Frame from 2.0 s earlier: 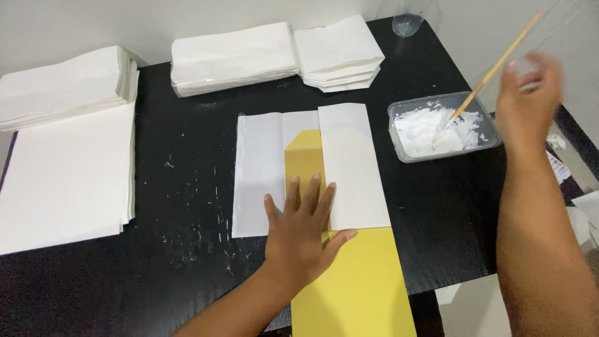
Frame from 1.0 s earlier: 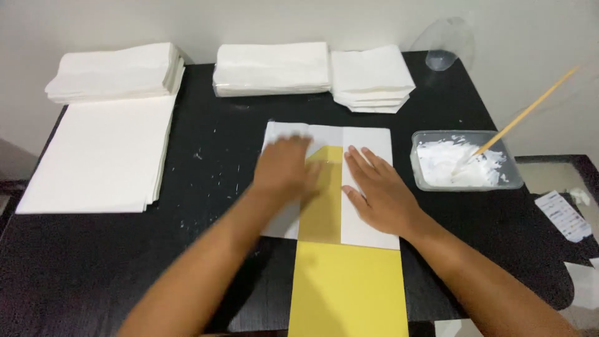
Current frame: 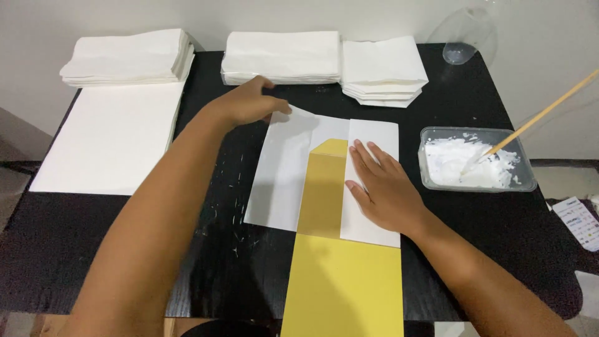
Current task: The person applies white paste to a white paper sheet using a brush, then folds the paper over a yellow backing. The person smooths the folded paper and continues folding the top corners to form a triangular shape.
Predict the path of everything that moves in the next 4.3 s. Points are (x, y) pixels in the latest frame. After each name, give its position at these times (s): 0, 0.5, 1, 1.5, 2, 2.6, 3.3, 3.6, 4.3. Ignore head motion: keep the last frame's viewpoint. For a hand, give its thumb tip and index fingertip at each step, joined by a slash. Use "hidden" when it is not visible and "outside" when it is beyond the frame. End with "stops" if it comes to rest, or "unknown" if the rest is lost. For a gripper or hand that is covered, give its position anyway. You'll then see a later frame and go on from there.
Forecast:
white paper sheet: (326, 176) (327, 180) (336, 183) (350, 182) stops
left hand: (289, 111)/(270, 89) (283, 190)/(246, 142) (302, 241)/(286, 188) (301, 226)/(303, 197) (311, 224)/(321, 202) (325, 237)/(339, 225) (328, 244)/(341, 238) (339, 233)/(340, 191) (356, 149)/(358, 129)
right hand: (349, 180)/(351, 150) (348, 182)/(351, 151) (348, 185)/(351, 153) (357, 179)/(355, 150) (358, 179)/(358, 145) (365, 180)/(364, 143) stops

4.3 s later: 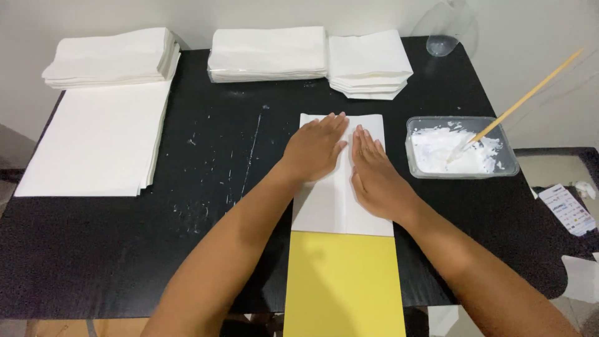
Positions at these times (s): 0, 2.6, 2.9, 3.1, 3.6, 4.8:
white paper sheet: (343, 173) (344, 176) (344, 176) (344, 176) (332, 180) (331, 181)
right hand: (354, 171)/(353, 136) (359, 176)/(355, 140) (356, 174)/(352, 139) (357, 173)/(350, 140) (350, 173)/(338, 148) (351, 168)/(346, 148)

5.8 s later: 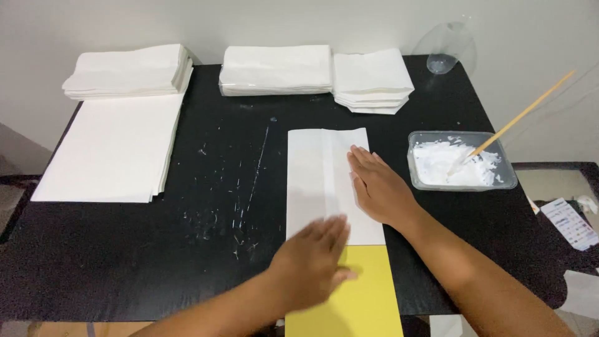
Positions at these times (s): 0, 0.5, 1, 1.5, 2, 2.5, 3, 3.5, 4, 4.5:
white paper sheet: (332, 186) (333, 188) (333, 189) (333, 187) (330, 181) (326, 177) (328, 177) (326, 176) (335, 185) (332, 185)
yellow cardboard template: (337, 259) (337, 259) (337, 259) (337, 259) (337, 259) (337, 259) (337, 259) (337, 259) (337, 255) (324, 257)
left hand: (356, 269)/(348, 225) (346, 157)/(334, 135) (353, 304)/(342, 253) (318, 181)/(309, 154) (304, 180)/(287, 155) (299, 175)/(289, 157) (302, 176)/(291, 155) (317, 197)/(319, 169) (335, 243)/(345, 208) (307, 182)/(299, 154)
right hand: (354, 176)/(348, 155) (353, 175)/(347, 156) (353, 175)/(347, 158) (353, 173)/(349, 155) (348, 167)/(349, 148) (353, 163)/(353, 146) (351, 163)/(352, 144) (336, 173)/(322, 160) (336, 165)/(324, 147) (358, 170)/(358, 150)

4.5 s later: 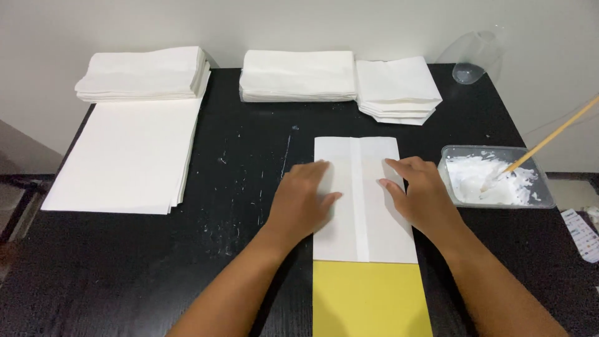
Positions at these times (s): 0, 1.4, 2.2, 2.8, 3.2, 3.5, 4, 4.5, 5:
white paper sheet: (360, 198) (362, 197) (357, 204) (356, 206) (356, 208) (356, 208) (356, 209) (358, 210) (360, 213)
left hand: (337, 196)/(329, 167) (337, 195)/(329, 162) (333, 182)/(330, 162) (330, 180)/(332, 169) (338, 184)/(340, 169) (337, 190)/(343, 176) (346, 200)/(355, 189) (355, 215)/(363, 204) (352, 231)/(364, 220)
right hand: (388, 183)/(387, 161) (381, 178)/(387, 159) (375, 175)/(380, 165) (372, 178)/(374, 165) (376, 182)/(369, 172) (379, 186)/(370, 171) (374, 203)/(365, 181) (367, 219)/(358, 180) (362, 227)/(352, 184)

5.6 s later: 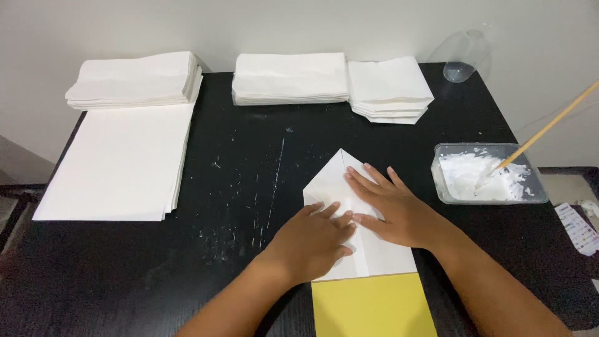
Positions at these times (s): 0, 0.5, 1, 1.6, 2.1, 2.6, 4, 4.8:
left hand: (348, 250)/(352, 229) (355, 209)/(351, 173) (358, 220)/(357, 173) (368, 228)/(367, 161) (366, 228)/(370, 165) (368, 230)/(370, 165) (357, 228)/(357, 181) (352, 235)/(356, 202)
right hand: (357, 217)/(347, 175) (352, 223)/(354, 169) (357, 224)/(364, 176) (361, 213)/(365, 177) (358, 210)/(368, 175) (359, 198)/(370, 165) (370, 192)/(367, 169) (369, 191)/(368, 167)

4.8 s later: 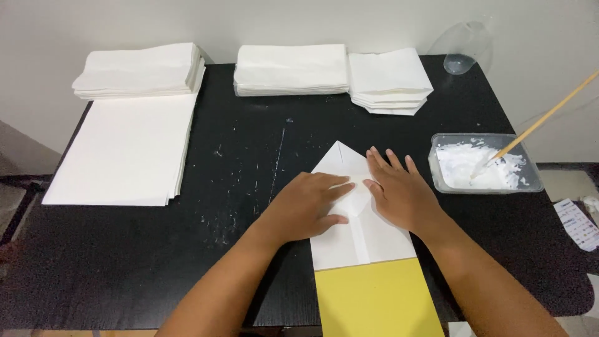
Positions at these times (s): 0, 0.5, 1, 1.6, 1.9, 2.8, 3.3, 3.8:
white paper sheet: (356, 205) (357, 203) (357, 205) (355, 203) (355, 204) (355, 219) stops
yellow cardboard template: (367, 276) (370, 275) (370, 275) (365, 276) (366, 276) (359, 293) stops
left hand: (348, 220)/(352, 188) (349, 211)/(354, 197) (345, 210)/(350, 198) (343, 207)/(349, 194) stops
right hand: (366, 179)/(366, 156) (365, 182)/(355, 159) (360, 210)/(349, 189) (358, 209)/(350, 204) (358, 208)/(351, 206) (360, 194)/(357, 198) (358, 187)/(355, 189) (358, 187)/(354, 187)

